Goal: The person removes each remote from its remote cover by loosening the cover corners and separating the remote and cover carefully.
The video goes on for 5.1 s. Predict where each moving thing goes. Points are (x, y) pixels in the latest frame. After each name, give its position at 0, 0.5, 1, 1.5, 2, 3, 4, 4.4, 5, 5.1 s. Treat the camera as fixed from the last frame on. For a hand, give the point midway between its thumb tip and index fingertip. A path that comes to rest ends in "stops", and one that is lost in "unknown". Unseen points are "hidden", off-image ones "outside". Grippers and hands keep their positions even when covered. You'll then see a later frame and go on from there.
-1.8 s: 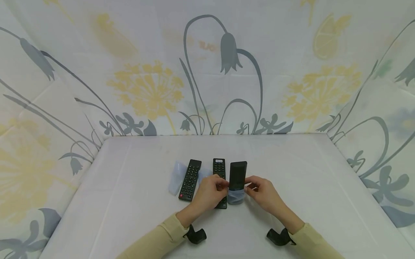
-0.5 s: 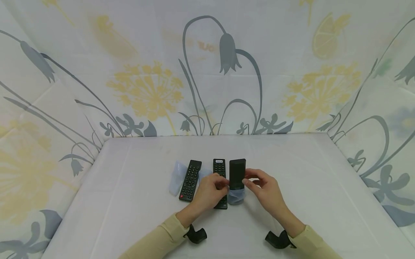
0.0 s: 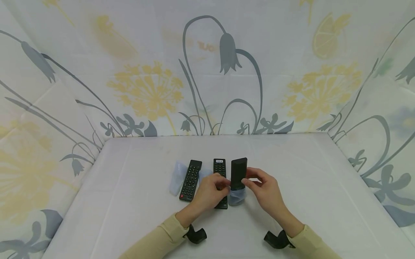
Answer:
black remote control: (238, 181) (241, 179) (243, 177) (245, 178) (246, 178) (246, 177) (244, 175) (246, 178) (246, 174) (246, 174)
translucent blue remote cover: (237, 196) (237, 196) (235, 192) (234, 189) (234, 188) (228, 183) (225, 174) (225, 174) (222, 168) (222, 168)
left hand: (232, 186) (234, 184) (236, 182) (237, 182) (236, 181) (230, 176) (226, 171) (225, 171) (221, 166) (219, 166)
right hand: (244, 174) (247, 171) (245, 171) (246, 170) (246, 172) (247, 175) (260, 168) (259, 173) (263, 172) (264, 172)

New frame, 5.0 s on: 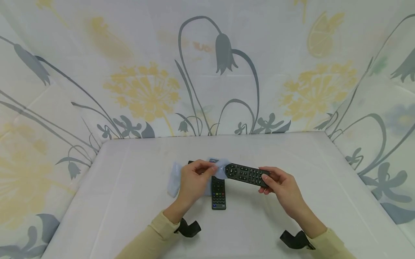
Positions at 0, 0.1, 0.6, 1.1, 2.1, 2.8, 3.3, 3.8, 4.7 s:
black remote control: (244, 174) (244, 174) (244, 175) (245, 176) (245, 176) (246, 177) (248, 178) (247, 179) (246, 185)
translucent blue remote cover: (220, 168) (220, 169) (218, 169) (217, 169) (215, 170) (214, 170) (214, 172) (214, 172) (211, 182)
left hand: (218, 167) (217, 167) (212, 166) (210, 167) (208, 167) (205, 166) (205, 167) (206, 170) (211, 174)
right hand: (261, 172) (261, 172) (262, 174) (262, 174) (263, 175) (264, 176) (266, 177) (266, 177) (264, 180)

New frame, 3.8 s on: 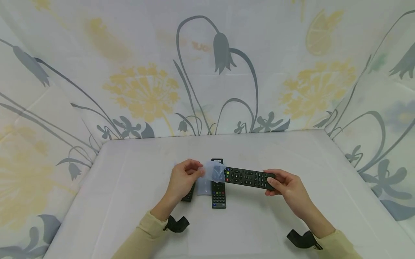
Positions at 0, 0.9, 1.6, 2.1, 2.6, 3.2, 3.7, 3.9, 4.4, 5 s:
translucent blue remote cover: (213, 171) (211, 181) (210, 179) (210, 175) (211, 174) (211, 175) (212, 176) (211, 176) stops
right hand: (266, 175) (264, 178) (266, 178) (269, 177) (271, 177) stops

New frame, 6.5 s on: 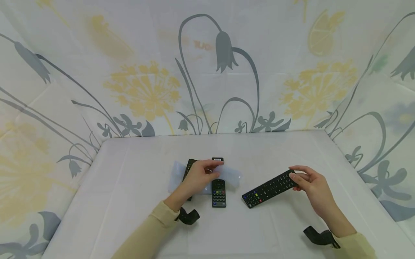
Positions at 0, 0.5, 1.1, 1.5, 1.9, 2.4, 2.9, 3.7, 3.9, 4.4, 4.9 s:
black remote control: (270, 189) (269, 191) (265, 189) (263, 189) (262, 188) (258, 187) (253, 186) (249, 183) stops
translucent blue remote cover: (228, 175) (231, 179) stops
left hand: (223, 168) (229, 171) (234, 172) (233, 170) stops
right hand: (289, 172) (289, 172) (282, 169) (280, 168) (277, 164) (267, 160) (261, 160) (254, 160) stops

